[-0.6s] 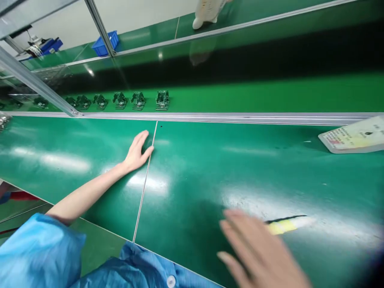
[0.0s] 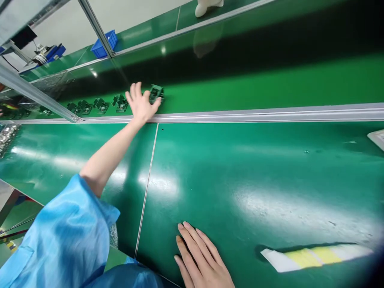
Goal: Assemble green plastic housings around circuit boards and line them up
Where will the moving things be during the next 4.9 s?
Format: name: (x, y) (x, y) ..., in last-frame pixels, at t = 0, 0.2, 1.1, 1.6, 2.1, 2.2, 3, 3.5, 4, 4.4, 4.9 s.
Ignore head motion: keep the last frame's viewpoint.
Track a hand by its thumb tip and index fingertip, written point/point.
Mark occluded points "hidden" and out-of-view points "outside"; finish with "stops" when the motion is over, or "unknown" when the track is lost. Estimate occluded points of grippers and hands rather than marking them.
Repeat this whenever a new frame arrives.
green plastic housing assembly: (157, 94) (149, 102) (198, 256) (197, 254) (196, 256) (196, 256) (196, 261) outside outside (203, 266) (196, 267)
green plastic housing assembly: (135, 104) (135, 104) (135, 104) (163, 217) (166, 223) (166, 225) (165, 231) (168, 241) (168, 241) (168, 241) (169, 255)
left hand: (159, 99)/(153, 96) (146, 102)/(139, 100) (157, 256)/(151, 205) (168, 218)/(172, 214) (170, 224)/(173, 218) (173, 227)/(173, 219) (169, 227)/(167, 220) outside outside (149, 230)/(152, 190) (167, 254)/(167, 210)
right hand: (180, 250)/(171, 235) (181, 251)/(171, 237) (179, 257)/(214, 236) (180, 254)/(212, 234) (179, 254)/(207, 233) (178, 254)/(206, 232) (178, 255)/(199, 229) outside/(205, 277) outside/(202, 277) (194, 267)/(209, 236) (186, 268)/(195, 237)

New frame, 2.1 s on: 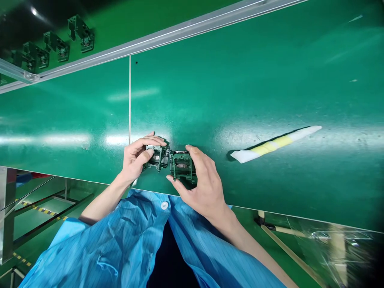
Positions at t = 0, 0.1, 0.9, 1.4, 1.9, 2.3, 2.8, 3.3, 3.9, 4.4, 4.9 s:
green plastic housing assembly: (182, 166) (182, 165) (181, 167) (179, 187) (173, 191) (187, 168) (179, 167) (184, 167) (186, 167) (176, 172) (171, 174)
green plastic housing assembly: (157, 154) (157, 155) (154, 156) (149, 153) (149, 153) (149, 153) (152, 162) (146, 167) (149, 167) (143, 173) (133, 174)
left hand: (157, 149)/(161, 145) (160, 151)/(160, 146) (157, 152)/(155, 148) (175, 182)/(194, 168) (170, 179)/(188, 170) (141, 161)/(136, 127) (158, 172)/(154, 140) (160, 175)/(152, 143) (157, 176)/(151, 142) (156, 182)/(151, 144) (154, 184)/(150, 144)
right hand: (170, 173)/(190, 145) (170, 172)/(190, 144) (169, 173)/(184, 146) (166, 189)/(182, 165) (164, 201)/(179, 165) (182, 176)/(194, 150) (174, 175)/(178, 148) (181, 177)/(181, 147) (180, 177)/(184, 147) (179, 184)/(177, 155) (170, 195)/(171, 161)

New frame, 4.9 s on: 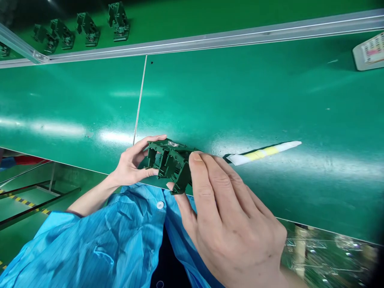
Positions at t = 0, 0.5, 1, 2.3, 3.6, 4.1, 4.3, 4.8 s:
green plastic housing assembly: (178, 167) (189, 162) (186, 163) (185, 165) (183, 166) (191, 171) (190, 171) (193, 175)
green plastic housing assembly: (157, 157) (167, 158) (173, 161) (172, 162) (167, 161) (169, 164) stops
left hand: (161, 175)/(161, 138) (162, 173)/(165, 134) (160, 172)/(167, 135) (157, 175)/(164, 136) (157, 174)/(161, 139) (159, 178)/(161, 146) stops
right hand: (178, 184)/(185, 153) (176, 171)/(192, 143) (173, 172)/(188, 144) (175, 175)/(189, 147) (175, 175)/(187, 149) (181, 178)/(194, 155) (183, 179)/(194, 156) (187, 181)/(198, 160)

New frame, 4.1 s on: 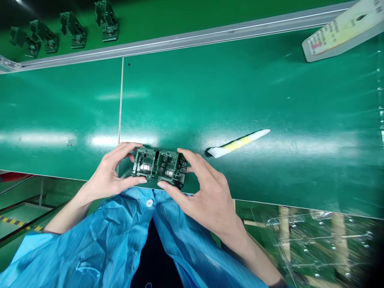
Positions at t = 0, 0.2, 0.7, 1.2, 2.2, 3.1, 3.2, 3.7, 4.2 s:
green plastic housing assembly: (172, 167) (171, 168) (173, 171) (175, 171) (189, 160) (242, 168) (247, 166) (216, 166) (178, 154)
green plastic housing assembly: (146, 163) (146, 163) (146, 163) (147, 165) (142, 155) (137, 137) (139, 136) (136, 138) (137, 145)
left hand: (145, 178)/(144, 146) (147, 177)/(144, 146) (145, 176)/(143, 146) (147, 179)/(145, 149) (143, 170)/(138, 137) (122, 144)/(127, 151) (122, 144)/(124, 150) (130, 146)/(127, 122) (125, 151)/(134, 134)
right hand: (163, 175)/(174, 151) (166, 176)/(174, 152) (169, 177)/(174, 156) (166, 180)/(174, 152) (179, 168)/(191, 138) (228, 195)/(242, 219) (225, 193)/(239, 217) (210, 182)/(246, 138) (172, 166)/(186, 137)

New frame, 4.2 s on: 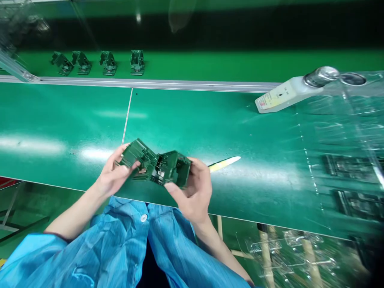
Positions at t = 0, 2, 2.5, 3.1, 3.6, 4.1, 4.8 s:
green plastic housing assembly: (137, 62) (137, 62) (137, 62) (137, 62) (137, 62) (116, 62) (133, 68)
right hand: (167, 179)/(179, 156) outside outside (233, 126)/(234, 112) (156, 82)/(156, 53) (123, 74)/(130, 54) (162, 90)/(171, 70)

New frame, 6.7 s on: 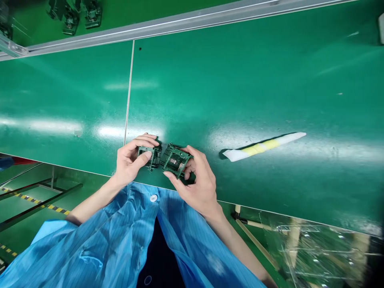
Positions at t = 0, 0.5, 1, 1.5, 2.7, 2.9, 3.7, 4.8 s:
green plastic housing assembly: (176, 161) (172, 166) (173, 169) (176, 165) (178, 166) (180, 167) (181, 172) (173, 182)
green plastic housing assembly: (149, 155) (151, 160) (151, 160) (154, 157) (153, 158) (155, 162) (154, 161) (148, 171)
left hand: (152, 152)/(153, 147) (152, 172)/(150, 143) (153, 176)/(151, 142) (157, 173)/(155, 138) (161, 180)/(153, 140) (161, 182)/(157, 145) (160, 186)/(154, 146) (156, 185)/(151, 150)
right hand: (167, 168)/(182, 144) (167, 175)/(177, 147) (169, 175)/(175, 145) (176, 171)/(179, 149) (172, 178)/(183, 148) (171, 182)/(187, 150) (174, 183)/(193, 156) (163, 192)/(178, 156)

